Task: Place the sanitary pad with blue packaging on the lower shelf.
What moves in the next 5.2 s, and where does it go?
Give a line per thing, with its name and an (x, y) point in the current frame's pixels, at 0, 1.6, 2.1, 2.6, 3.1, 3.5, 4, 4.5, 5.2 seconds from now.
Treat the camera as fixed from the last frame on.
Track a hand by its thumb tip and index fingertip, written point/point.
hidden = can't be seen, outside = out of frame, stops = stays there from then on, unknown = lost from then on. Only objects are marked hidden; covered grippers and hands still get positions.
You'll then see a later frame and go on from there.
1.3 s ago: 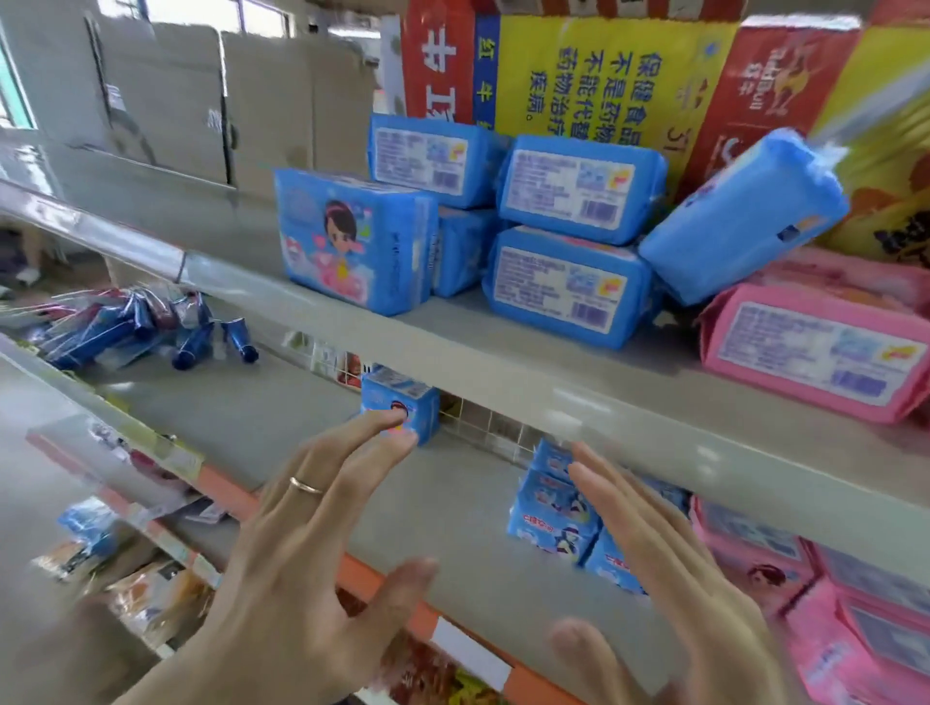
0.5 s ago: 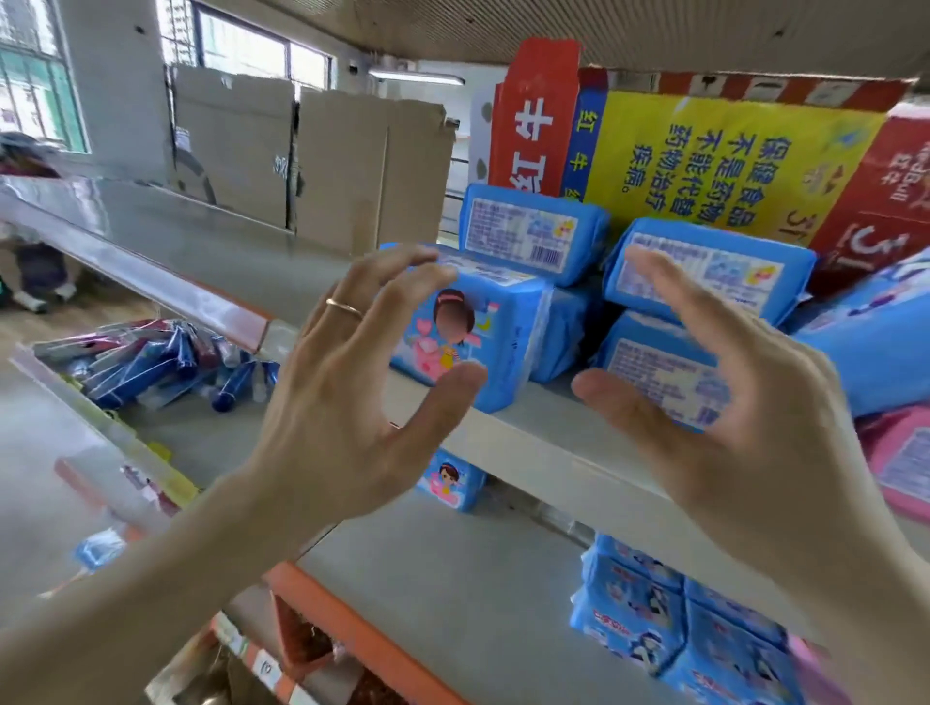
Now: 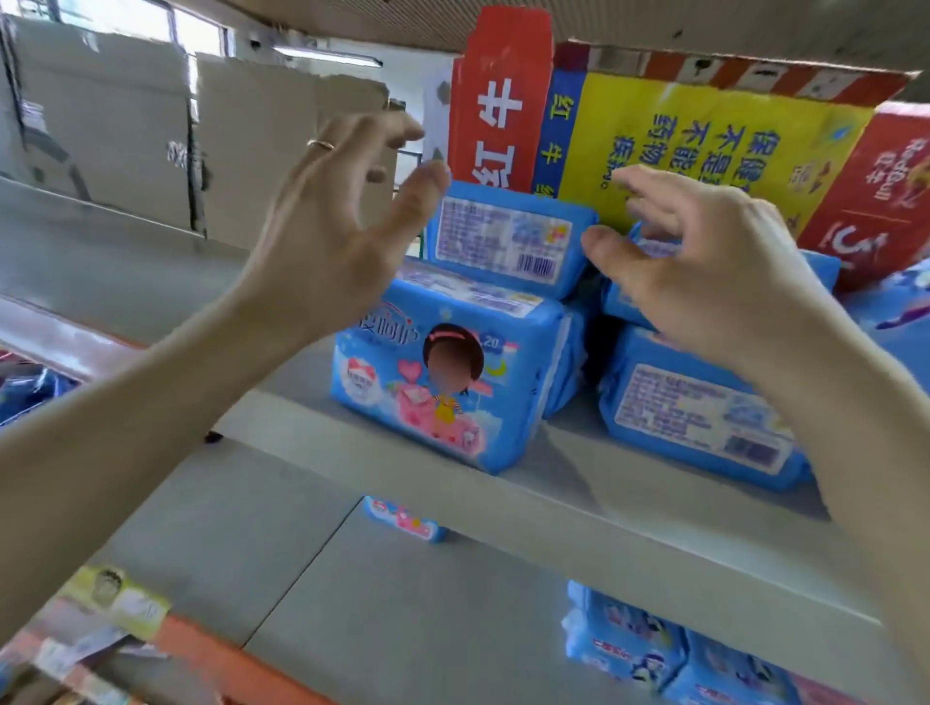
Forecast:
blue sanitary pad pack: (509, 238) outside outside outside outside outside (468, 600) (490, 554) (498, 525)

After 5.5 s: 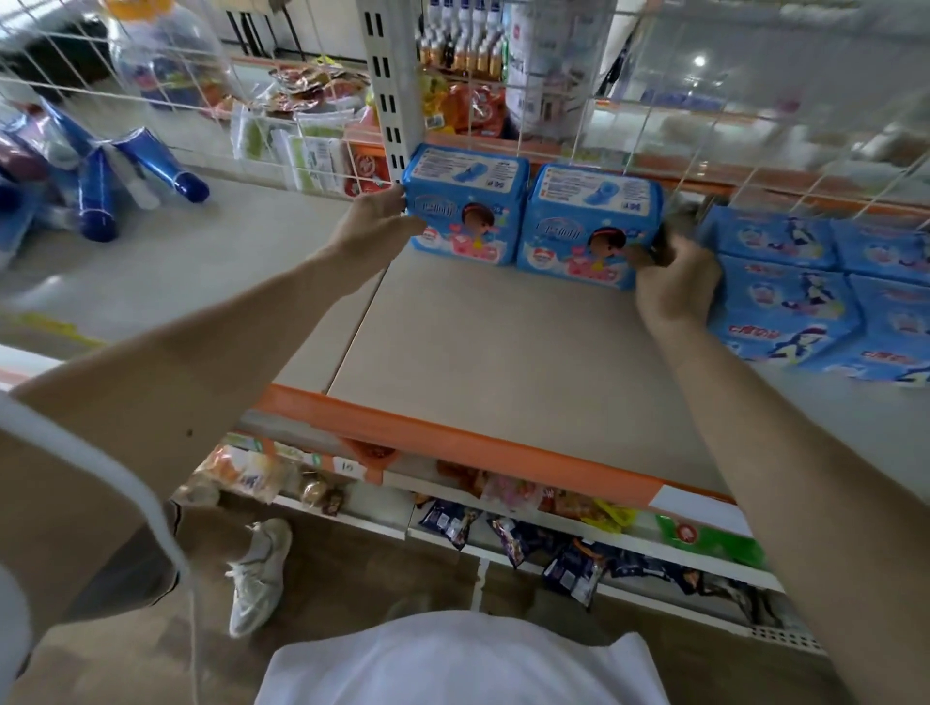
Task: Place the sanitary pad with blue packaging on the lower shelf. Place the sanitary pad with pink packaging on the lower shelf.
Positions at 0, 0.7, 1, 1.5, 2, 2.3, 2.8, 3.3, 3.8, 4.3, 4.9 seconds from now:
left hand: (420, 226)/(435, 192) (420, 265)/(417, 212) (488, 302)/(473, 221) (532, 372)/(503, 256) (813, 604)/(719, 362) unknown
right hand: (632, 244)/(645, 231) (620, 261)/(673, 218) (581, 296)/(640, 226) (587, 366)/(622, 266) outside unknown

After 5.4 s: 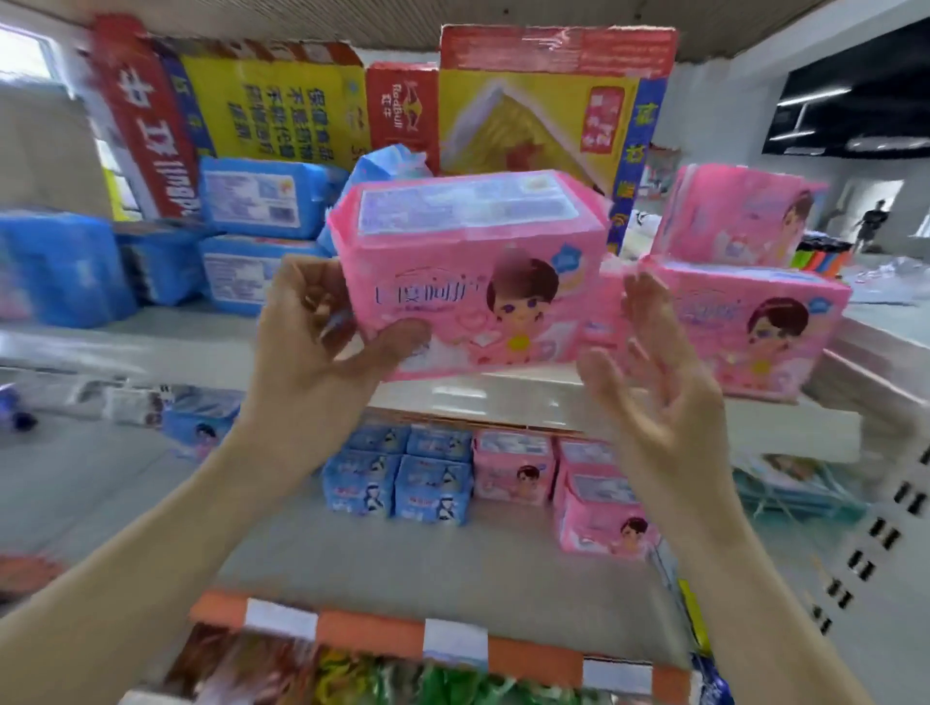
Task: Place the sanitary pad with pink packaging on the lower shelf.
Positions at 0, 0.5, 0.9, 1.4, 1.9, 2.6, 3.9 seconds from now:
pink sanitary pad pack: (469, 273) (397, 579) (339, 638) (276, 641) (359, 657) (504, 631) (517, 509)
left hand: (436, 337)/(361, 290) (348, 651)/(312, 564) (287, 564)/(257, 620) (221, 633)/(243, 597) (316, 688)/(314, 617) (458, 674)/(452, 619) (482, 530)/(466, 530)
right hand: (586, 347)/(641, 271) (456, 656)/(486, 549) (428, 594)/(386, 637) (320, 660)/(305, 668) outside/(413, 657) (540, 688)/(557, 622) (541, 537)/(546, 540)

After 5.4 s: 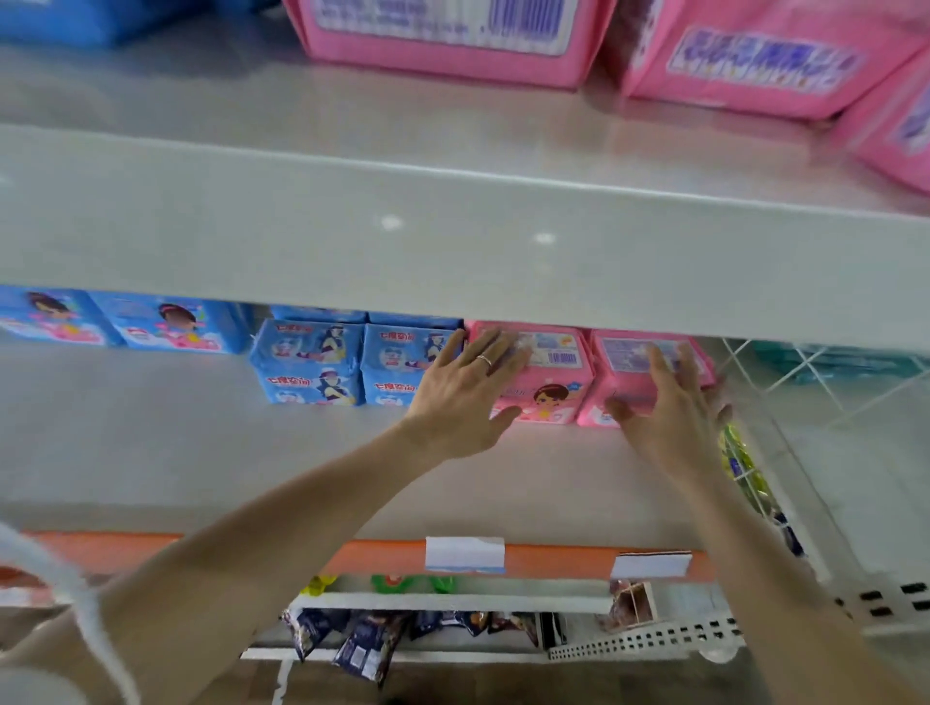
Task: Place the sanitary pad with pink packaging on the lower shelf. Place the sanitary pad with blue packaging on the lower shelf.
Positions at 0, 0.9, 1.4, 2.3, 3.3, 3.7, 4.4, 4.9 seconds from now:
left hand: (522, 404)/(523, 341) (573, 448)/(559, 368) (515, 486)/(482, 393) outside unknown
right hand: (606, 398)/(653, 344) (615, 421)/(631, 351) (555, 445)/(560, 372) outside/(116, 374) unknown

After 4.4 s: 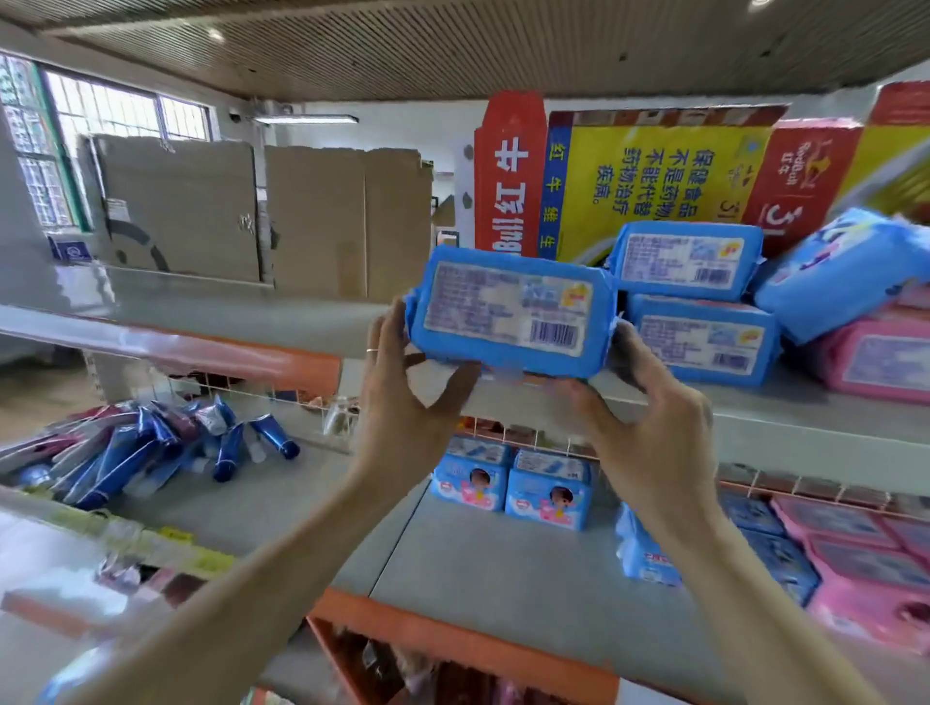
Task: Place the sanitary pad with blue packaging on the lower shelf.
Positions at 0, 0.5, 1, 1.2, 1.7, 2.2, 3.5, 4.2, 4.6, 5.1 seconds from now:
blue sanitary pad pack: (511, 313) (516, 518) (497, 535) (490, 541) (482, 556) (454, 538) (454, 519) (458, 504) (459, 498) (461, 495)
left hand: (477, 362)/(428, 302) (465, 553)/(439, 481) (454, 543)/(449, 493) (449, 547)/(445, 507) (446, 562)/(435, 527) (416, 541)/(407, 507) (408, 525)/(417, 491) (418, 509)/(422, 486) (422, 504)/(426, 479) (426, 504)/(429, 480)
right hand: (566, 376)/(607, 311) (557, 573)/(557, 538) (531, 561)/(544, 526) (527, 559)/(537, 530) (526, 562)/(519, 548) (489, 552)/(487, 553) (474, 544)/(491, 520) (482, 525)/(489, 509) (487, 520)/(492, 506) (487, 514)/(493, 508)

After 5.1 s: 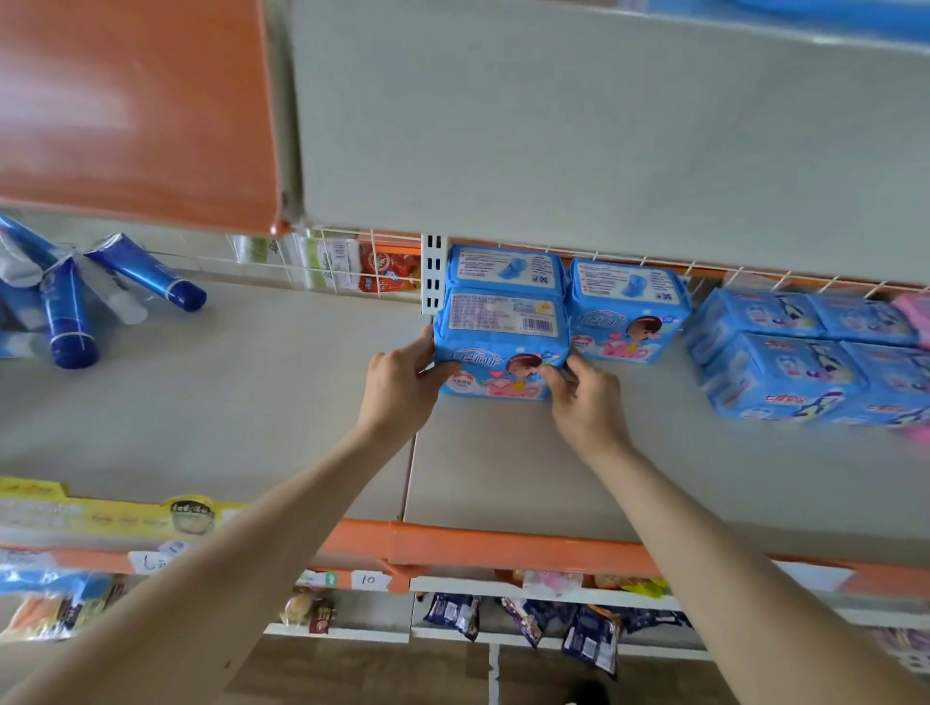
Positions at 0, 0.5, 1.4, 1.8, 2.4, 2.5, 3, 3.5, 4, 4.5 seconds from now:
left hand: (450, 363)/(446, 325) (451, 362)/(449, 324) (481, 415)/(465, 356) (562, 486)/(543, 391) outside outside unknown
right hand: (545, 365)/(548, 353) (544, 364)/(548, 361) (548, 418)/(589, 347) (583, 480)/(611, 384) outside outside unknown

